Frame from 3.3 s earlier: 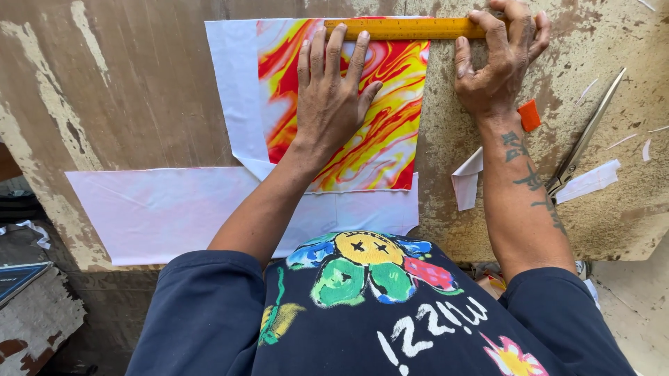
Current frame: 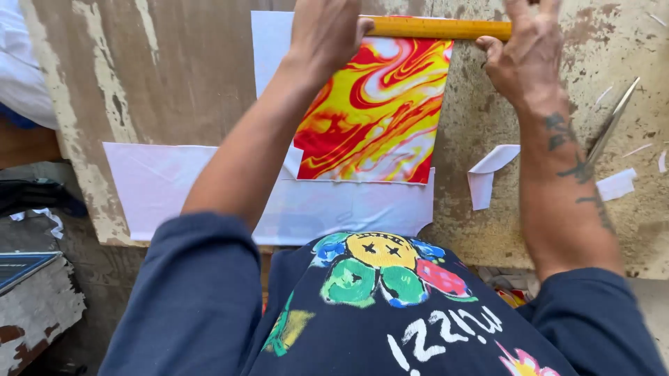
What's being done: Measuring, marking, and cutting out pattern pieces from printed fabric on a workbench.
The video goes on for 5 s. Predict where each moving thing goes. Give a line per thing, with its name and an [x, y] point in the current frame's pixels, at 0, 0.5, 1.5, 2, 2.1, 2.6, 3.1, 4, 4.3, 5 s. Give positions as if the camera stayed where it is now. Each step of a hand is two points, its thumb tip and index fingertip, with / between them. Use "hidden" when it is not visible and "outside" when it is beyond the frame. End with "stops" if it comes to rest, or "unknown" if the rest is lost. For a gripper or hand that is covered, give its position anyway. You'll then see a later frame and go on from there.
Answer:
yellow wooden ruler: [434, 28] [450, 66] [398, 70] [398, 71] [398, 73] [400, 73] [481, 65] [537, 105] stops
red and yellow marbled fabric: hidden [330, 45] [383, 89] stops
pale shirt pattern piece: [274, 204] [274, 204] [274, 204] [274, 204] [274, 204] [274, 204] [274, 204] [274, 204] [274, 204] [278, 217]
orange tailor's chalk: [544, 120] [544, 120] [437, 79] [414, 83] [412, 80] [500, 105] [586, 129] stops
right hand: [478, 33]/outside [438, 106]/[452, 107] [445, 88]/[444, 79] [428, 85]/[416, 78] [428, 83]/[414, 77] [438, 77]/[431, 74] [489, 161]/[514, 137] [407, 177]/[441, 137] [449, 174]/[454, 168] [435, 179]/[439, 179]

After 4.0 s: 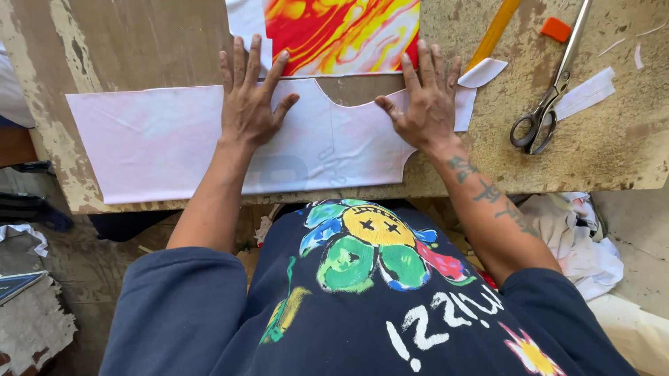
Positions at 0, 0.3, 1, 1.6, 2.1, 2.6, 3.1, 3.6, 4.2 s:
pale shirt pattern piece: [256, 146] [256, 146] [248, 134] [242, 68] [248, 56] [246, 53] [257, 49] stops
left hand: [298, 92]/[285, 50] [261, 87]/[236, 59] [254, 84]/[246, 79] outside [298, 79]/[278, 36] [235, 7]/outside outside unknown
right hand: [380, 92]/[409, 46] [422, 85]/[426, 79] [408, 88]/[412, 86] [408, 39]/[414, 40] [376, 104]/[389, 82] [368, 110]/[388, 81] [388, 86]/[409, 59] [384, 82]/[405, 53] [387, 75]/[410, 46]

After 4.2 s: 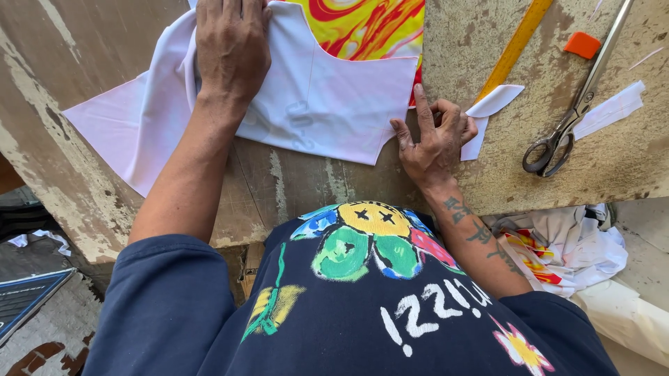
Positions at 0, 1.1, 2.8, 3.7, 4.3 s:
pale shirt pattern piece: [249, 86] [223, 92] stops
orange tailor's chalk: [582, 45] [581, 46] hidden [397, 49] [533, 50]
left hand: [264, 6]/outside [337, 97]/[311, 38] [332, 77]/[285, 26] [358, 77]/[330, 49] [368, 88]/[349, 45]
right hand: [393, 119]/[419, 87] [580, 53]/[601, 31] outside [408, 53]/[404, 44] [541, 41]/[538, 31]

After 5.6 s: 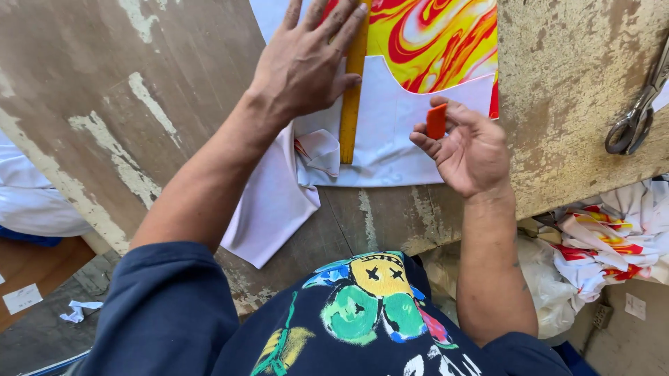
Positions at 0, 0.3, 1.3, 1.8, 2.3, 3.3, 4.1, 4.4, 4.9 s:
yellow wooden ruler: [354, 57] [356, 58] [360, 49] outside outside hidden hidden hidden hidden
orange tailor's chalk: [436, 120] [408, 69] outside outside outside outside [594, 128] [555, 160] [497, 184]
left hand: [363, 81]/[365, 6] [361, 75]/[362, 1] [355, 70]/outside outside outside unknown
right hand: [454, 109]/[434, 102] [409, 65]/[414, 61] outside outside outside outside [599, 131]/[601, 128] [554, 164]/[556, 157] [499, 186]/[509, 183]

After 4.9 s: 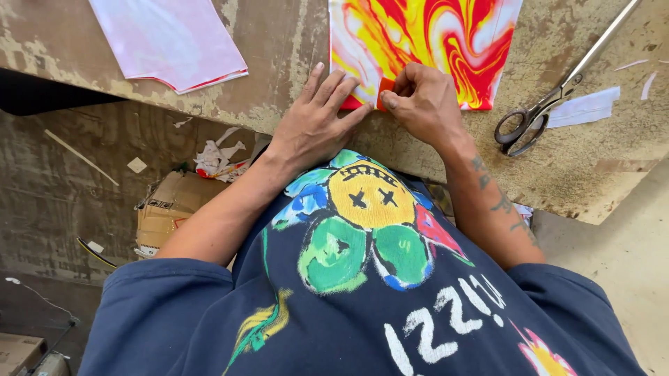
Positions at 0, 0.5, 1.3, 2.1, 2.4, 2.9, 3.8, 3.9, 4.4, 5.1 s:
red and yellow marbled fabric: [420, 37] [420, 37] [420, 37] [420, 37] [420, 37] [418, 20] [426, 54] [426, 54] [426, 54] [414, 34]
orange tailor's chalk: [386, 92] [384, 97] [398, 65] [406, 52] hidden hidden hidden hidden hidden hidden
large metal scissors: [566, 86] [566, 86] [566, 86] [566, 86] [566, 86] [566, 86] [367, 204] [368, 193] [369, 185] [355, 170]
left hand: [359, 119]/[371, 103] [363, 124]/[371, 105] [368, 121]/[368, 110] [362, 96]/[379, 88] [375, 100]/[379, 82] [350, 37]/outside [351, 87]/[353, 4] [351, 85]/[354, 8] [353, 90]/[353, 9] [350, 94]/[352, 9]
right hand: [386, 97]/[397, 98] [385, 95]/[395, 96] [393, 67]/[407, 72] [408, 46]/[419, 54] outside [566, 60]/[599, 56] [352, 254]/[374, 221] [353, 242]/[376, 210] [350, 226]/[377, 193] [324, 208]/[360, 182]

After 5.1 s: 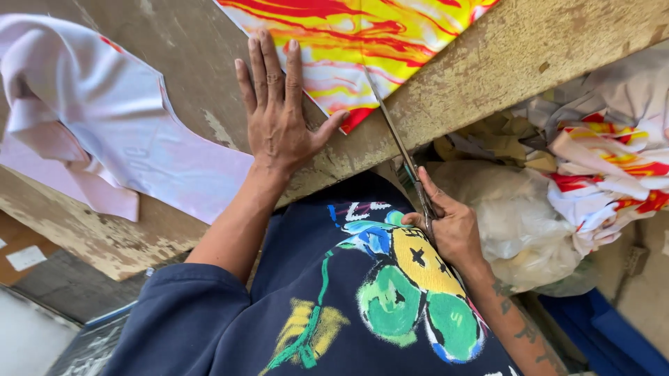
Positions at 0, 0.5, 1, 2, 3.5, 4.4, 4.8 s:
red and yellow marbled fabric: [355, 26] [344, 13] outside outside outside outside outside
large metal scissors: [409, 163] [379, 162] [360, 136] [397, 73] [401, 166] [323, 106] [319, 99]
left hand: [352, 106]/[293, 47] [342, 80]/outside [338, 76]/outside [339, 74]/outside [214, 108]/[194, 74] outside outside
right hand: [403, 219]/[421, 171] [362, 212]/[388, 171] [340, 183]/[369, 145] [405, 123]/[408, 82] [396, 201]/[412, 160] [304, 153]/[334, 101] [300, 145]/[332, 92]

